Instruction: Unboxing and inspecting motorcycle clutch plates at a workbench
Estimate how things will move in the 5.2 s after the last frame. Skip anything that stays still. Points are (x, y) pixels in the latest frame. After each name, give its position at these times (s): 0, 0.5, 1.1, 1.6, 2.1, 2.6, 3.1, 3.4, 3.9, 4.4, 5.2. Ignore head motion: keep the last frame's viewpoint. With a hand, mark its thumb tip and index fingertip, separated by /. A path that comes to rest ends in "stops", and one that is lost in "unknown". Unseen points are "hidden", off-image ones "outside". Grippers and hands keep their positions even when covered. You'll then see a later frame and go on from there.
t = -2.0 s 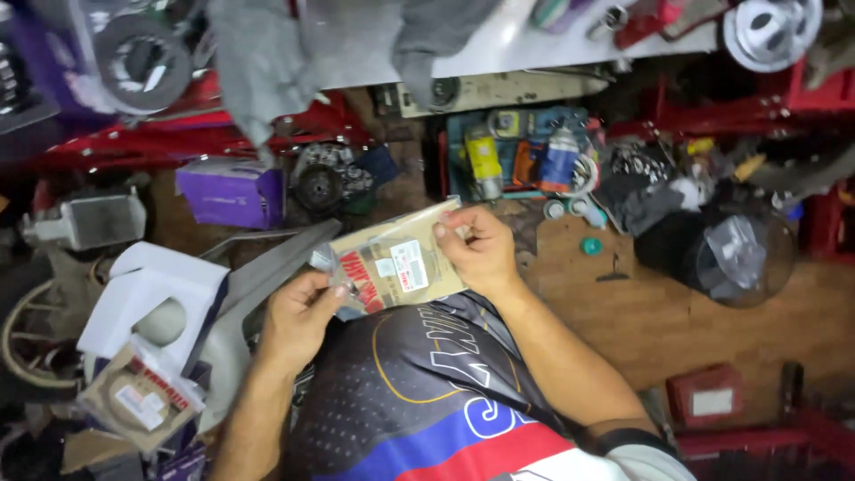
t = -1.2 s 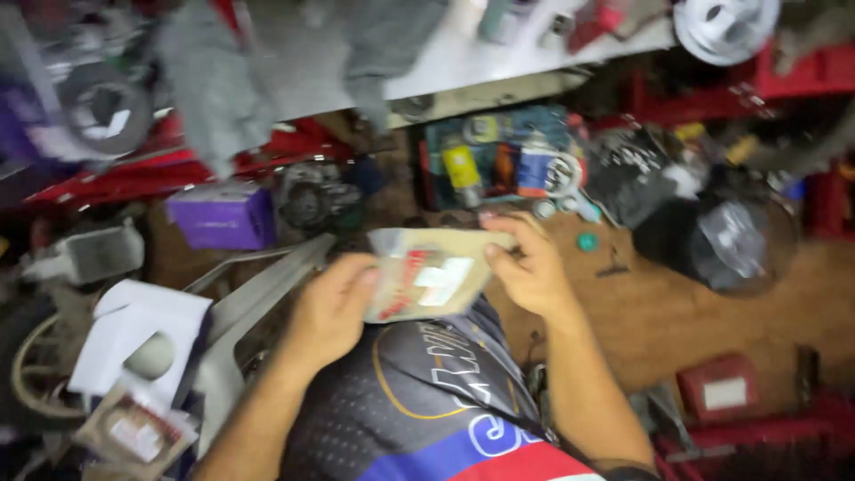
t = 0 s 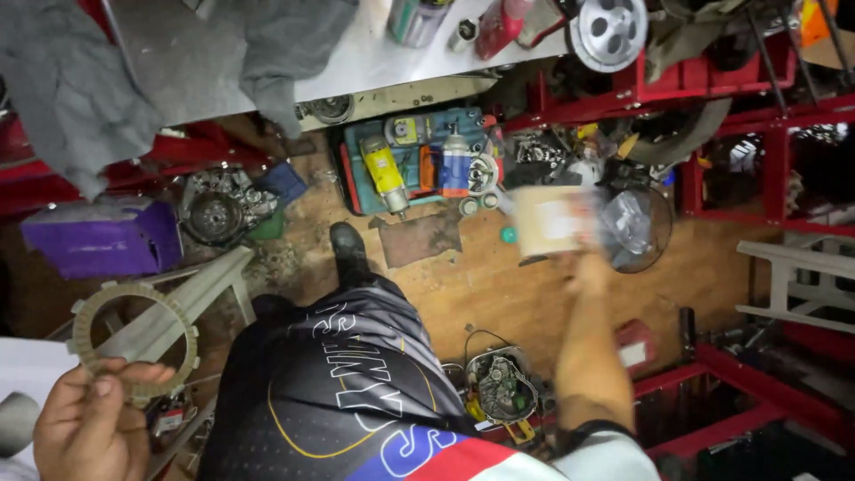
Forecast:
tan clutch friction plate: (134, 339) (145, 362) (13, 348) outside stops
Yamaha plastic parts packet: outside outside outside outside outside outside outside outside outside outside (203, 370)
left hand: (110, 371)/(120, 366) (113, 407)/(123, 390) outside outside (68, 480)/outside outside outside outside outside outside (187, 428)/(189, 412)
right hand: (577, 237)/(572, 237) (449, 209)/(447, 210) (45, 343)/(47, 344) outside (7, 442)/outside outside outside outside outside outside (196, 468)/(113, 478)

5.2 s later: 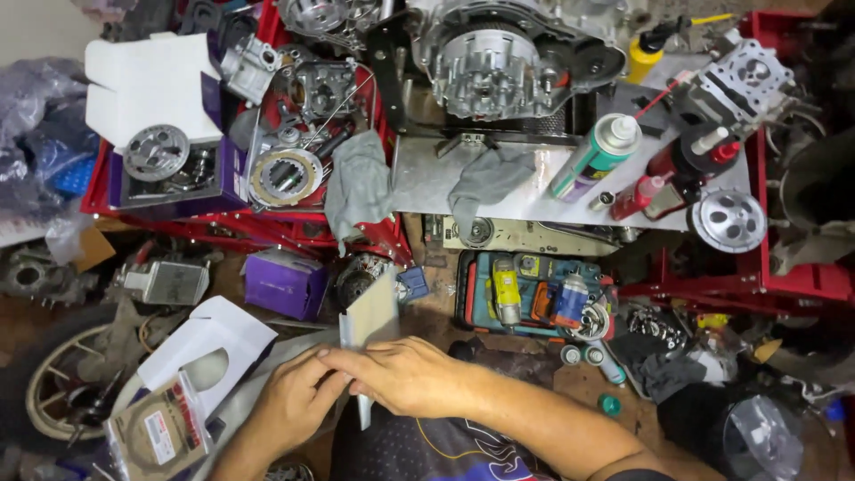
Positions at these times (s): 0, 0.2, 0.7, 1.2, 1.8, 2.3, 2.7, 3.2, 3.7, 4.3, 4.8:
Yamaha plastic parts packet: (370, 334) (352, 335) (319, 347) (329, 329) (328, 367) (328, 352) (322, 334) (296, 321) (324, 325) (217, 385) (314, 350)
tan clutch friction plate: hidden hidden hidden hidden hidden hidden hidden hidden (260, 346) (276, 195) (297, 179)
left hand: (343, 371)/(344, 364) (338, 363)/(341, 351) (302, 372)/(297, 363) (266, 350)/(264, 354) (273, 397)/(269, 392) (287, 387)/(272, 391) (247, 338)/(237, 348) (263, 345)/(265, 336) (232, 347)/(203, 332) (149, 422)/(164, 416) (236, 375)/(247, 375)
right hand: (353, 384)/(328, 350) (344, 375)/(322, 335) (294, 374)/(262, 344) (309, 360)/(301, 317) (299, 404)/(277, 364) (288, 399)/(270, 349) (311, 378)/(295, 332) (315, 348)/(310, 330) (323, 327)/(331, 319) (314, 196)/(308, 201) (284, 331)/(284, 309)

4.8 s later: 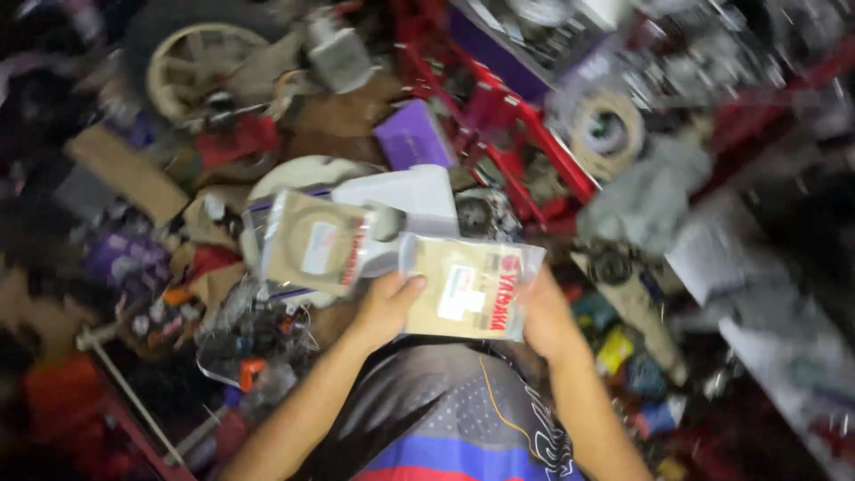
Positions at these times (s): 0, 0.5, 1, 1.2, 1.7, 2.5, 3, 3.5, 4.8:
Yamaha plastic parts packet: (468, 287) (657, 429) (659, 466) stops
Yamaha plastic parts packet: (315, 243) (315, 243) (315, 243) (315, 243) (324, 245) (352, 264) (380, 278) (436, 341) (520, 287)
tan clutch friction plate: hidden hidden hidden hidden hidden (340, 265) (377, 286) hidden (524, 300)
right hand: (501, 284)/(505, 257) (673, 455)/(669, 445) outside (625, 461)/(606, 472) (517, 343)/(524, 322) (387, 268)/(386, 266) (443, 272)/(434, 266) (465, 375)/(396, 312) (583, 293)/(566, 286)

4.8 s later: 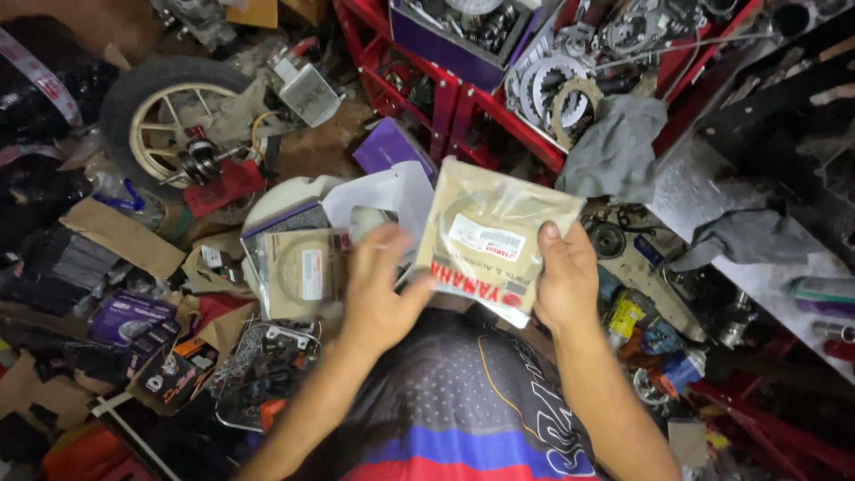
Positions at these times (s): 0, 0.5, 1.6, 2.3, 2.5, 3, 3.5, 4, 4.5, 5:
Yamaha plastic parts packet: (497, 240) (478, 271) (471, 290) (495, 276) (492, 272) (505, 242) (492, 286) (468, 294) (459, 291) (473, 284)
left hand: (434, 277)/(411, 237) (475, 261)/(472, 258) (443, 244)/(451, 243) (490, 256)/(487, 259) (494, 255)/(489, 261) (460, 242)/(455, 220) (503, 277)/(482, 262) (474, 281)/(448, 274) (454, 275)/(424, 275) (471, 276)/(436, 276)
right hand: (547, 217)/(532, 217) (507, 276)/(511, 272) (485, 280)/(495, 288) (498, 268)/(513, 251) (501, 260)/(512, 261) (535, 251)/(538, 247) (525, 254)/(513, 253) (506, 268)/(500, 268) (543, 248)/(542, 238) (524, 248)/(519, 254)

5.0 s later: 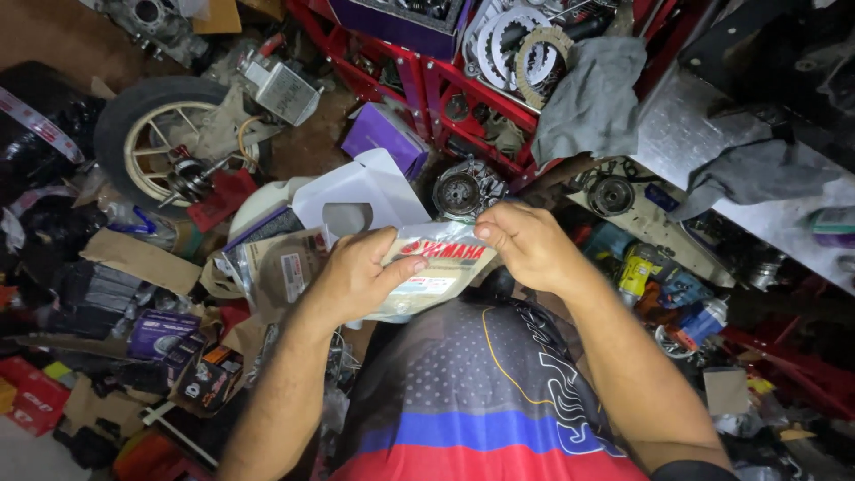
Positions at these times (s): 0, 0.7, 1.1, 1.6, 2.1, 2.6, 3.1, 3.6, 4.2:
Yamaha plastic parts packet: (427, 271) (467, 257) (486, 263) (434, 226) (448, 236) (487, 232) (510, 264) (801, 453) hidden
tan clutch friction plate: hidden hidden hidden hidden hidden hidden (492, 254) (451, 250) (419, 269)
left hand: (422, 264)/(388, 268) (435, 253)/(430, 238) (431, 260)/(419, 268) (452, 276)/(435, 273) (412, 238)/(395, 229) (436, 269)/(431, 237) (452, 256)/(444, 234) (435, 263)/(431, 262) (381, 277)/(377, 267)
right hand: (479, 225)/(477, 231) (478, 250)/(509, 181) (480, 236)/(499, 226) (444, 274)/(449, 272) (461, 259)/(485, 280) (463, 294)/(461, 279) (599, 293)/(587, 285) outside/(729, 466) (451, 260)/(444, 247)

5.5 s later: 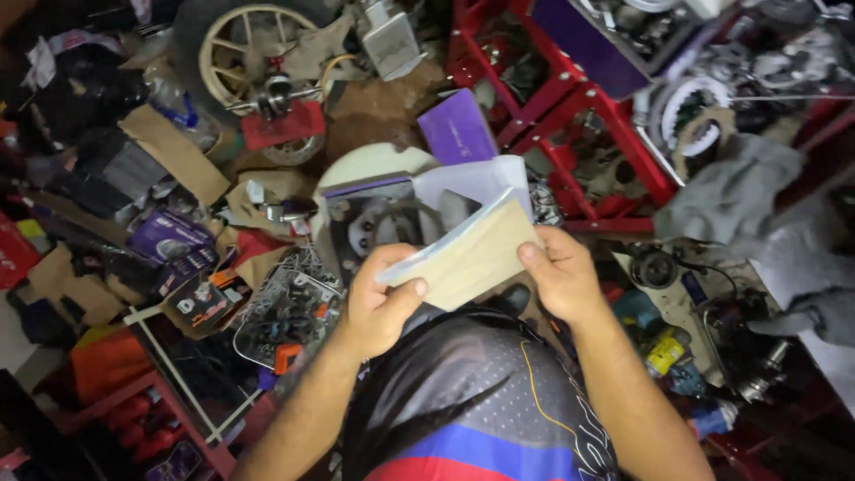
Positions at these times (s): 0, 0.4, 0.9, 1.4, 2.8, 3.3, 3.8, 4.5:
Yamaha plastic parts packet: (464, 254) (615, 310) (682, 345) (686, 339) (703, 358) (690, 324) (733, 375) (767, 387)
left hand: (418, 283)/(412, 254) (556, 310)/(546, 304) (616, 319)/(616, 318) (612, 305)/(607, 305) (590, 321)/(589, 313) (661, 346)/(643, 342) (686, 399)/(674, 385) (694, 353)/(689, 360)
right hand: (529, 250)/(522, 235) (659, 297)/(652, 284) (736, 340)/(726, 323) (733, 346)/(720, 333) (789, 372)/(782, 361) (695, 358)/(705, 354) (748, 381)/(752, 327) (774, 365)/(787, 334)

